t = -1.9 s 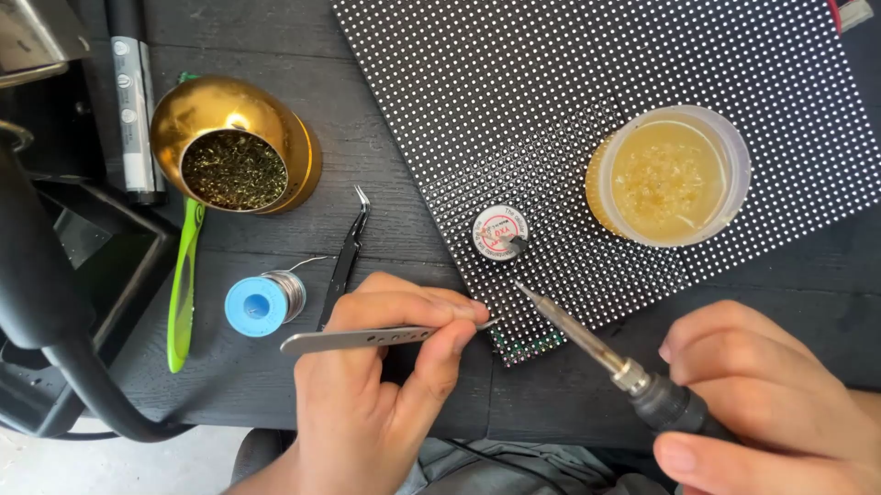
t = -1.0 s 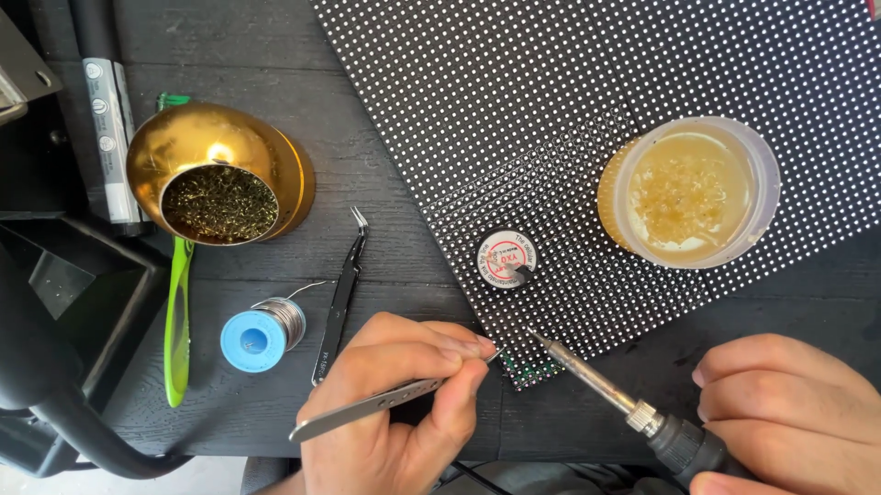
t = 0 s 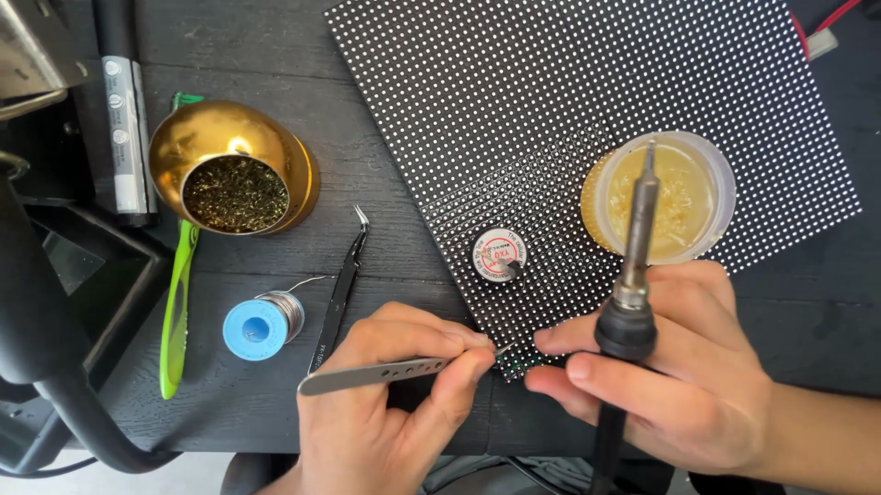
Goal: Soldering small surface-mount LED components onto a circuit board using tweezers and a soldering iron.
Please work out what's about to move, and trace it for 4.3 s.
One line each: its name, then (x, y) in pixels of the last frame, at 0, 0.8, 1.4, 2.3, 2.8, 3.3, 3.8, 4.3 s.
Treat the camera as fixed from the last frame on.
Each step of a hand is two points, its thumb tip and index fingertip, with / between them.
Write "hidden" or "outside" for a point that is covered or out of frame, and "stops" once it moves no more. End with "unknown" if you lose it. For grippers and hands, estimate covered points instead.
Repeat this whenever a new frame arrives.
black-handled soldering iron: (626, 327) (589, 327) (620, 336) (750, 345) (795, 461) (759, 487) outside outside
silver curved tweezers: (403, 370) (404, 374) (405, 378) (473, 310) (499, 423) (356, 331) (404, 347) (411, 313)
small wire spool with white and red label: (498, 254) (498, 254) (498, 254) (505, 271) (528, 385) (520, 387) (520, 387) hidden
left hand: (480, 352)/(459, 349) (485, 365)/(462, 351) (482, 375)/(460, 351) (538, 337)/(528, 307) (511, 441)/(561, 445) (387, 406)/(415, 350) (413, 418)/(416, 374) (506, 451)/(589, 431)
right hand: (542, 381)/(579, 367) (528, 359)/(545, 363) (537, 382)/(571, 369) (699, 419)/(705, 389) outside/(773, 492) outside outside outside

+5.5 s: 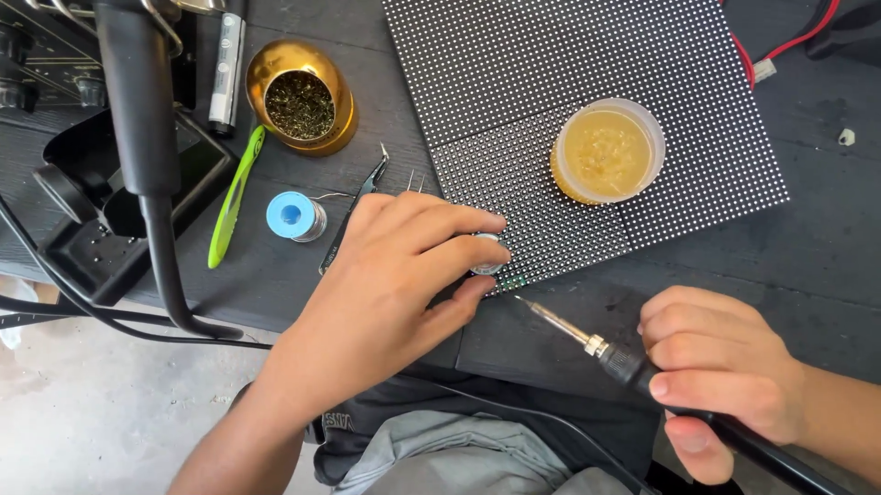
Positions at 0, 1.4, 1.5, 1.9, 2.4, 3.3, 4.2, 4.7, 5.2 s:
black-handled soldering iron: (618, 362) (642, 316) (634, 315) (661, 311) (652, 324) (628, 336) (595, 366) (587, 351) (586, 352)
small wire spool with white and red label: (486, 256) (551, 316) (552, 316) (493, 266) (490, 259) stops
blue spool of solder wire: (296, 216) (296, 216) (296, 216) (296, 216) (296, 216) (296, 216) (431, 352) (446, 353) (450, 349)
left hand: (488, 277)/(498, 266) (565, 352)/(562, 337) (566, 352)/(561, 340) (495, 299)/(502, 289) (499, 284)/(495, 269) (292, 240)/(257, 168) (485, 317)/(464, 325) (478, 289)/(467, 312) (483, 290)/(471, 312)
right hand: (686, 423)/(660, 388) (582, 361)/(575, 375) (579, 366)/(579, 382) (594, 385)/(596, 355) (648, 412)/(624, 359) (638, 382)/(653, 356) (626, 399)/(622, 388) (621, 384)/(615, 363) (625, 391)/(614, 362)

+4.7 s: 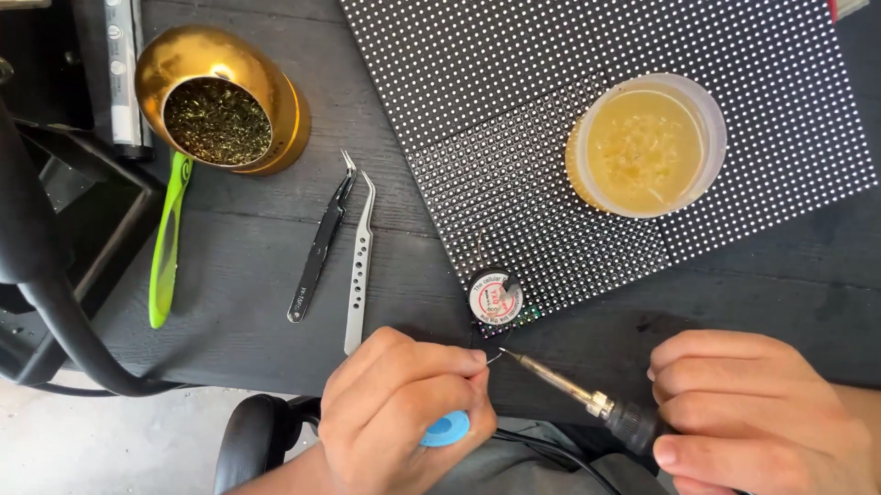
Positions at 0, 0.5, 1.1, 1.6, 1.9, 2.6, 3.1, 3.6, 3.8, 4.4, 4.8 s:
silver curved tweezers: (361, 261) (361, 261) (361, 261) (361, 261) (361, 261) (338, 284) (381, 390) (399, 336) (400, 331) stops
blue spool of solder wire: (445, 426) (448, 421) (334, 451) (209, 285) stops
left hand: (478, 351)/(466, 392) (485, 351)/(472, 387) (405, 398)/(358, 416) (245, 227)/(187, 241) (329, 276)/(310, 252) (334, 320)/(309, 304) (414, 433)/(376, 400) (420, 354)/(382, 326) (423, 342)/(385, 325) (428, 343)/(393, 325) (430, 346)/(395, 326)
right hand: (675, 469)/(667, 444) (679, 474)/(666, 442) (677, 479)/(663, 448) (674, 483)/(663, 456) (678, 487)/(667, 460) (681, 488)/(668, 465) (671, 489)/(659, 460) (665, 470)/(657, 453) (667, 472)/(655, 451) (667, 472)/(648, 451) (659, 463)/(646, 449)

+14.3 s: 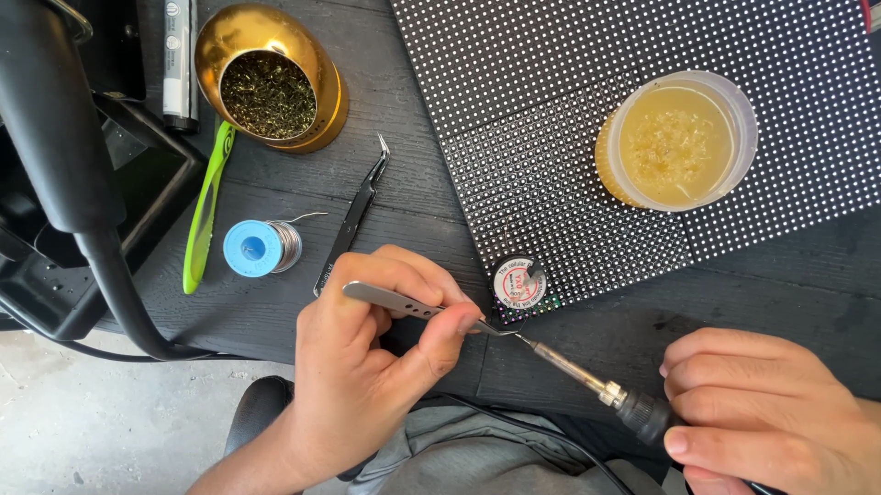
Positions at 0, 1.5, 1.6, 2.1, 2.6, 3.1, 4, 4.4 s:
right hand: (684, 455)/(685, 443) (681, 454)/(691, 447) (678, 451)/(705, 448) (682, 456)/(693, 448) (684, 460)/(680, 441) (680, 455)/(691, 447) stops

